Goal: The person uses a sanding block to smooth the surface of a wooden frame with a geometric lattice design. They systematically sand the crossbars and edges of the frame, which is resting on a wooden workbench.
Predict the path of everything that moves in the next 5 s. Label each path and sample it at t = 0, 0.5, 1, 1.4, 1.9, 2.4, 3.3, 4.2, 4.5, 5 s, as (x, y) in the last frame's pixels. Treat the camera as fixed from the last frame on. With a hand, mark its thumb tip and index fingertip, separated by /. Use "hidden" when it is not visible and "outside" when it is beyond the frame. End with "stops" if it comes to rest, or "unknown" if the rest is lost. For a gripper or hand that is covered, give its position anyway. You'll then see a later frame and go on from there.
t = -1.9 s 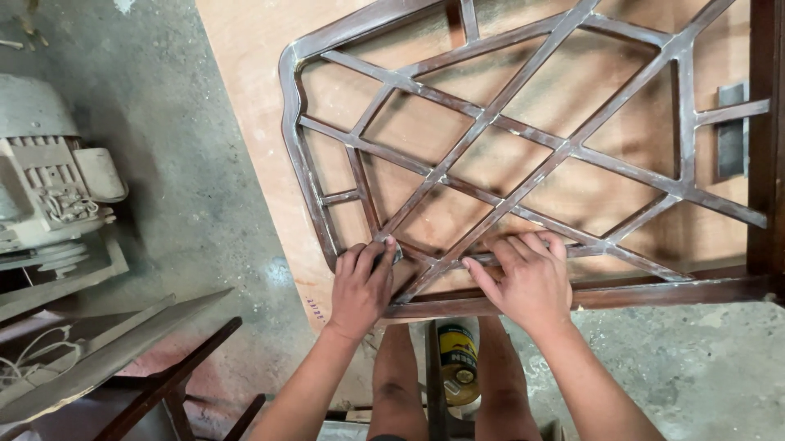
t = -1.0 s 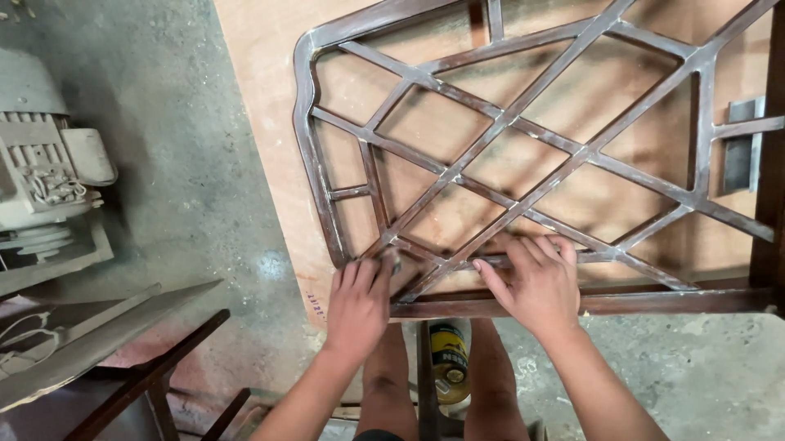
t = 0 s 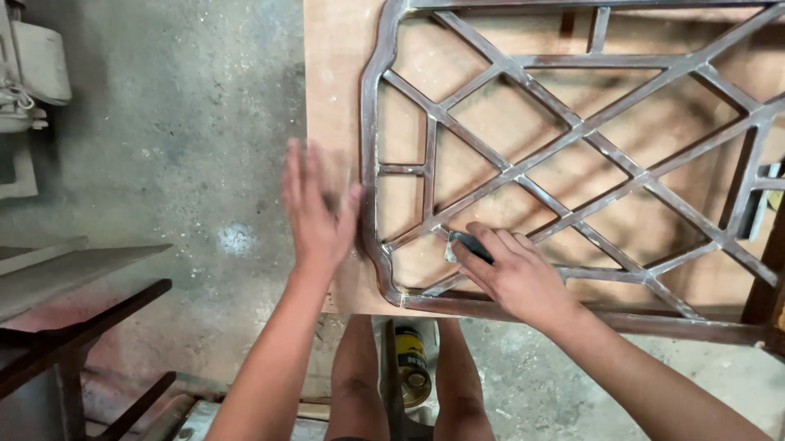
small folded gray sandpaper block: (466, 247) (441, 240) (443, 237) (459, 236) (457, 235) (459, 233) (443, 246) (456, 235) stops
left hand: (357, 182)/(312, 139) (365, 170)/(306, 139) stops
right hand: (462, 265)/(454, 249) (447, 255)/(438, 244) (452, 252)/(437, 242) (470, 254)/(455, 238) (458, 256)/(444, 234) (460, 253)/(445, 234) (437, 263)/(439, 229) (445, 261)/(429, 236) stops

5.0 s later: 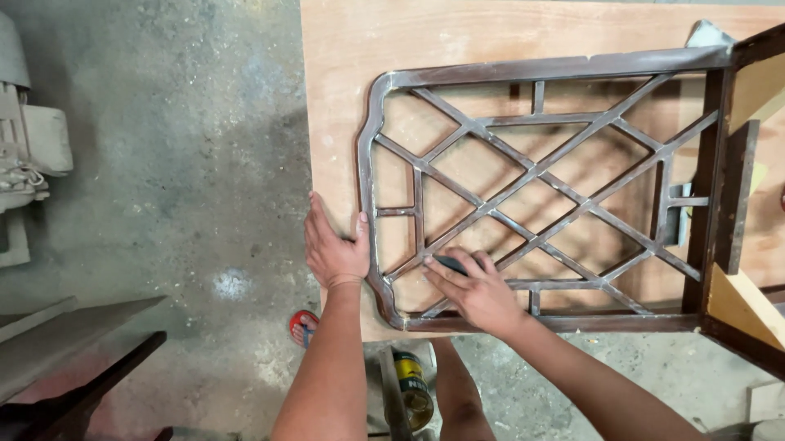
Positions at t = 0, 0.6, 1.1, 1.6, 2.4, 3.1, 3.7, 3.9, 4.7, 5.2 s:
small folded gray sandpaper block: (446, 263) (441, 264) (423, 280) (438, 271) (495, 227) (492, 217) (487, 215) (483, 215) (488, 208) (492, 205)
right hand: (441, 289)/(423, 270) (444, 285)/(435, 265) (435, 311)/(410, 284) (430, 287)/(428, 262) (497, 243)/(493, 221) (498, 233)/(489, 214) (467, 228)/(472, 205) (463, 234)/(470, 210) (493, 224)/(482, 214) (502, 225)/(490, 215)

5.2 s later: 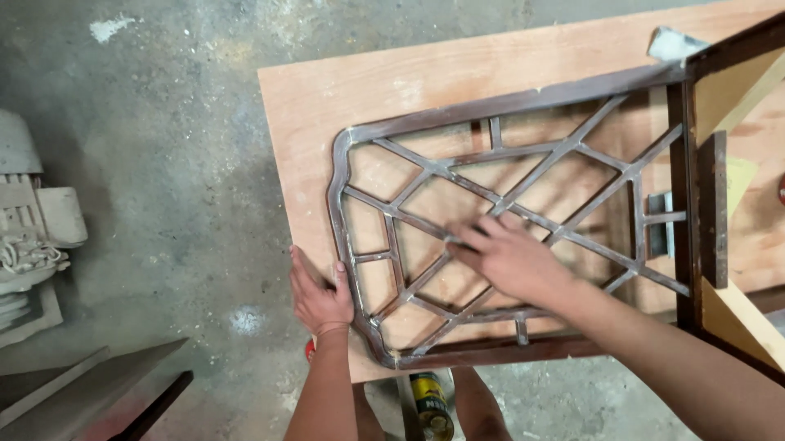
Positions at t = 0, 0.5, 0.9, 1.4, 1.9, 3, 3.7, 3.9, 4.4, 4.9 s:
small folded gray sandpaper block: (459, 244) (453, 235) (470, 245) (502, 269) (458, 327) (466, 249) (457, 275) (462, 260) (466, 260) (475, 259)
left hand: (340, 265)/(291, 248) (341, 265)/(292, 248) (342, 266)/(292, 250) (339, 265)/(291, 250) (468, 323)/(467, 299) (458, 265)/(469, 242) (451, 294)/(458, 272) (453, 280)/(462, 255) (453, 274)/(464, 250) (460, 273)/(471, 248)
right hand: (469, 263)/(459, 253) (456, 258)/(442, 245) (478, 267)/(465, 251) (504, 286)/(497, 262) (465, 314)/(463, 287) (526, 305)/(551, 279) stops

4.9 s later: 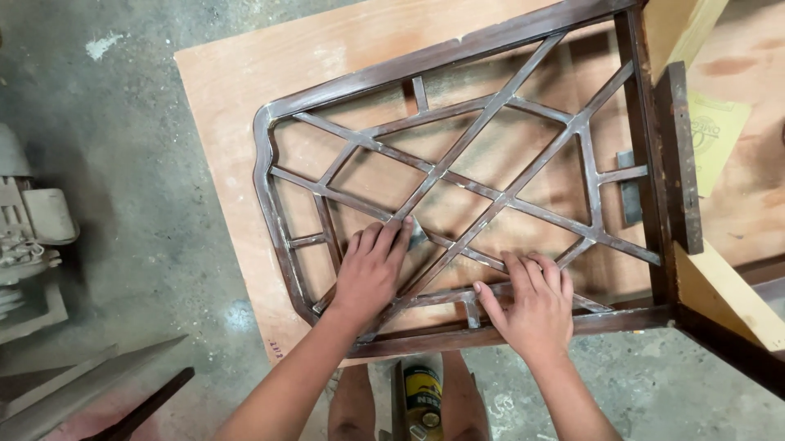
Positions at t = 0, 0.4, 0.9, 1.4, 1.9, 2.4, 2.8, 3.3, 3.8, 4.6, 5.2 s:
small folded gray sandpaper block: (413, 234) (403, 239) (410, 248) (412, 236) (423, 240) (418, 237) (394, 238) (438, 252) (434, 235) (433, 257) (450, 254)
left hand: (396, 250)/(409, 223) (391, 257)/(399, 228) (396, 274)/(402, 234) (424, 261)/(401, 226) (422, 271)/(411, 230) (406, 271)/(404, 225) (391, 254)/(399, 227) (446, 266)/(442, 263) (450, 247)/(431, 240) (441, 265)/(430, 271) (456, 257)/(452, 235)

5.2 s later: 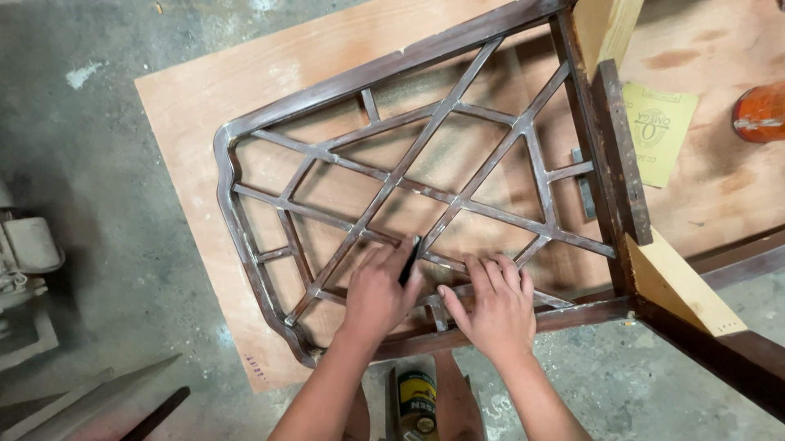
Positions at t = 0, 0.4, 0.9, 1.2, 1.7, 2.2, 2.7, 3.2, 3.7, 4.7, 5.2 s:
small folded gray sandpaper block: (410, 261) (416, 338) (481, 263) (440, 255) (454, 255) (463, 255) (441, 253) (418, 244) (446, 204) (443, 193) (430, 182)
left hand: (414, 263)/(412, 242) (418, 351)/(414, 323) (420, 289)/(418, 241) (401, 305)/(401, 268) (189, 235)/(175, 234) (198, 235)/(202, 241) stops
right hand: (443, 287)/(467, 257) (433, 339)/(439, 315) (468, 284)/(485, 279) (445, 262)/(433, 245) (461, 278)/(437, 257) (470, 280)/(444, 254) (445, 285)/(429, 264) (414, 264)/(398, 250) (463, 228)/(439, 201) (435, 207)/(445, 187) (416, 195)/(432, 181)

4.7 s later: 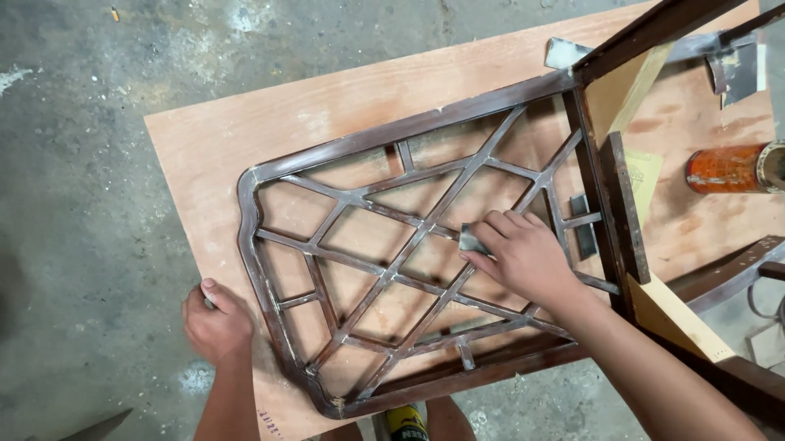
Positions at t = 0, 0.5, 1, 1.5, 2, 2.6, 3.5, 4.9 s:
small folded gray sandpaper block: (472, 240) (461, 231) (462, 230) (437, 231) (463, 235) stops
left hand: (204, 282)/(206, 286) (204, 282)/(206, 286) (203, 283)/(206, 286) (206, 283)/(210, 287) (206, 282)/(210, 285) (205, 283)/(208, 286) (203, 284)/(214, 288) (204, 284)/(223, 300)
right hand: (466, 253)/(474, 234) (449, 243)/(462, 229) (458, 246)/(469, 216) (433, 243)/(444, 203) (460, 250)/(477, 210) (455, 250)/(471, 215) (453, 256)/(480, 216) (455, 253)/(484, 223)

